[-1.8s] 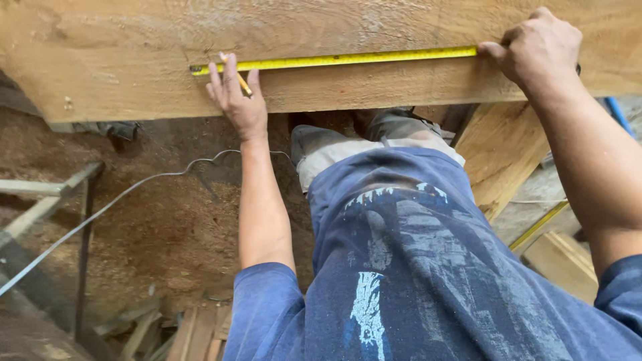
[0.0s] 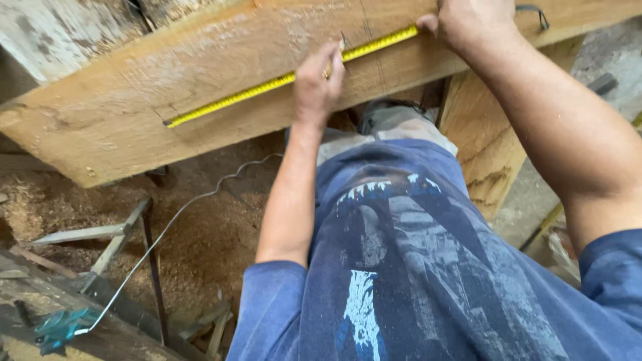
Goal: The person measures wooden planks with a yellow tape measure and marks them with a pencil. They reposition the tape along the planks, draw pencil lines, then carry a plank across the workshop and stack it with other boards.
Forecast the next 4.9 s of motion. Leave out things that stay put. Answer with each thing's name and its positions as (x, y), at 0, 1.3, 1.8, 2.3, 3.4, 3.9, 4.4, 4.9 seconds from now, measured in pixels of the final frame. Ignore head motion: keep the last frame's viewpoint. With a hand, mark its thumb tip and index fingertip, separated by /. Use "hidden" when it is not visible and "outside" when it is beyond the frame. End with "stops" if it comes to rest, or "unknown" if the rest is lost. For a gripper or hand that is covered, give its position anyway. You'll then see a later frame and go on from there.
yellow tape measure with teal case: (286, 79) (342, 153) (336, 166) (364, 174) (477, 144) (509, 55) outside outside
yellow pencil: (330, 68) (356, 84) (351, 121) (347, 157) (417, 203) (450, 176) (492, 140) outside
left hand: (338, 54)/(337, 44) (356, 94)/(357, 89) (325, 55)/(324, 45) (352, 170)/(352, 162) (420, 204)/(424, 195) (443, 226)/(441, 216) (501, 141)/(502, 128) outside
right hand: (420, 26)/(449, 16) (417, 131)/(435, 128) (427, 142)/(443, 138) (434, 173)/(445, 167) (506, 236)/(507, 235) outside outside outside

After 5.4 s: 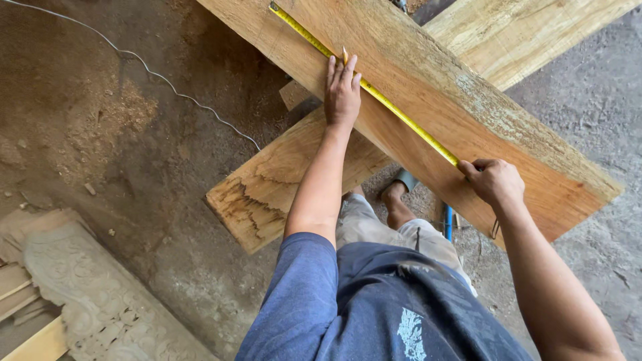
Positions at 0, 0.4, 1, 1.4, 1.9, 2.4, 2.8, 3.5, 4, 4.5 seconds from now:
yellow tape measure with teal case: (376, 95) (382, 112) (403, 137) (403, 138) (412, 144) (390, 144) (390, 142) (390, 138) (398, 149) (361, 238)
yellow pencil: (344, 58) (339, 81) (320, 71) (319, 72) (328, 77) (384, 160) (396, 153) (394, 156) (357, 170) (423, 97)
left hand: (364, 66)/(357, 42) (349, 74)/(349, 54) (334, 74)/(329, 54) (334, 74)/(328, 54) (343, 78)/(335, 58) (394, 157)/(391, 153) (404, 152)/(399, 149) (405, 150)/(401, 149) (365, 167)/(361, 166) (440, 96)/(430, 95)
right hand: (462, 166)/(471, 171) (474, 190)/(480, 193) (527, 240)/(526, 233) (526, 242)/(525, 232) (521, 238)/(531, 241) (531, 245)/(536, 249) (535, 246)/(542, 250) (541, 247)/(547, 252) (535, 254)/(541, 256) (446, 286)/(449, 289)

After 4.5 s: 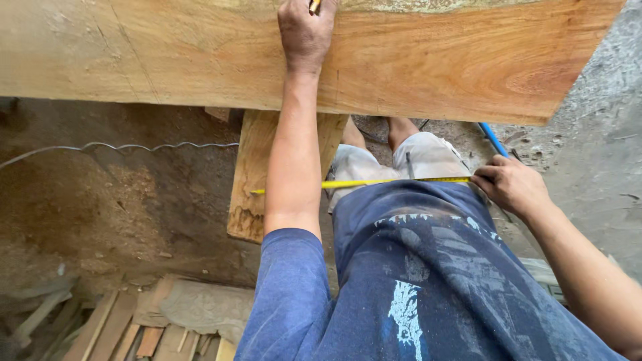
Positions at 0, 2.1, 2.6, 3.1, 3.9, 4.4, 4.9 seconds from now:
yellow tape measure with teal case: (366, 183) (357, 182) (362, 181) (355, 180) (461, 20) (485, 13) (486, 29)
yellow pencil: (314, 6) (322, 150) hidden hidden (282, 33) (293, 13) (292, 30)
left hand: outside (328, 140)/(324, 141) unknown
right hand: (474, 178)/(480, 177) (456, 174)/(459, 170) (465, 183)/(469, 181) (462, 180)/(466, 178) (565, 45)/(571, 41) unknown

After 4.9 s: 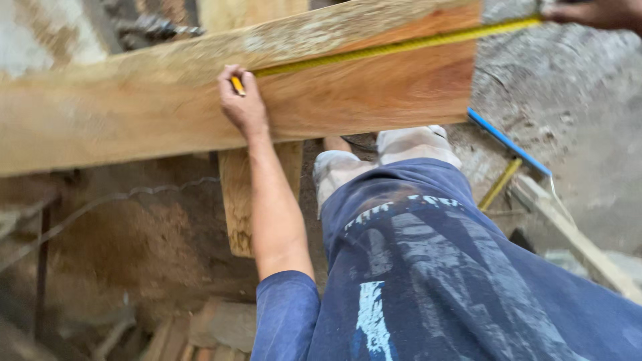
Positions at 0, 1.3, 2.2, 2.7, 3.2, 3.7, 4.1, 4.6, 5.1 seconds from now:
yellow tape measure with teal case: (396, 47) (269, 124) (239, 89) (236, 89) (235, 89) (243, 84) (238, 94) (222, 95) (221, 96)
yellow pencil: (237, 84) (180, 167) (140, 127) (137, 126) (137, 125) (144, 122) (143, 127) (124, 126) (119, 126)
left hand: (245, 69)/(237, 62) (177, 155)/(169, 150) (138, 111)/(131, 113) (137, 110)/(130, 111) (137, 109)/(130, 110) (143, 109)/(137, 109) (144, 115)/(139, 113) (124, 114)/(111, 114) (119, 113)/(111, 111)
right hand: (515, 18)/(522, 11) (377, 93)/(384, 79) (338, 66)/(357, 56) (335, 67)/(352, 55) (331, 65)/(349, 58) (346, 58)/(368, 52) (352, 80)/(366, 71) (329, 76)/(347, 68) (321, 77)/(336, 67)

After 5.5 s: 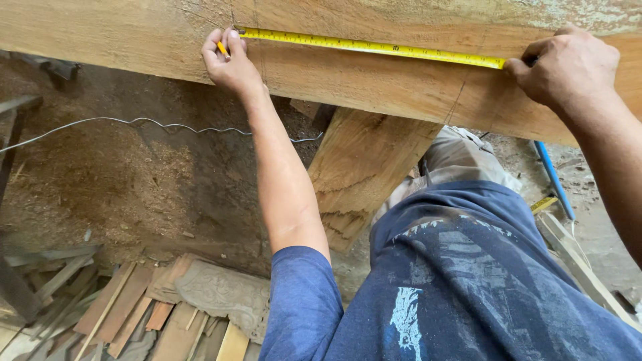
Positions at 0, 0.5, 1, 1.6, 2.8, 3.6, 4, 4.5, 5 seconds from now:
yellow tape measure with teal case: (373, 47) (368, 49) (359, 57) (395, 161) (414, 174) hidden hidden hidden hidden
yellow pencil: (222, 48) (218, 51) (210, 52) (441, 0) (381, 159) (238, 10) outside (223, 13) (247, 132)
left hand: (228, 29)/(215, 25) (222, 27)/(212, 26) (206, 26)/(207, 23) outside (392, 155)/(391, 152) outside outside outside/(231, 6) (248, 115)/(245, 123)
right hand: (509, 69)/(529, 64) (505, 67)/(524, 62) (496, 74)/(512, 73) (450, 159)/(457, 160) (454, 168)/(458, 169) (390, 147)/(369, 127) (399, 150)/(378, 133) stops

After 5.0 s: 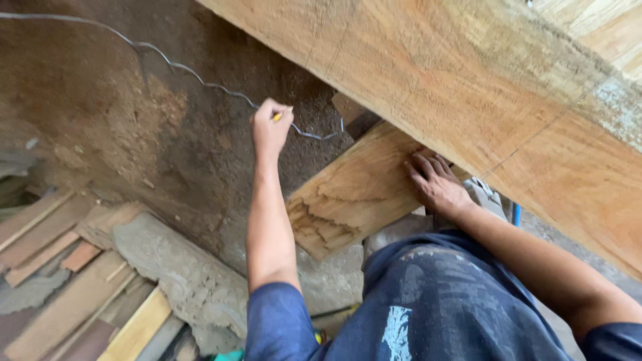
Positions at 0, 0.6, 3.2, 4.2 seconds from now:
yellow pencil: (281, 114) (347, 10) hidden (171, 33)
left hand: (289, 98)/(283, 104) outside/(348, 7) (281, 274)/(283, 270) (210, 67)/(179, 25)
right hand: (417, 192)/(406, 163) (441, 207)/(451, 169) outside (402, 96)/(397, 61)

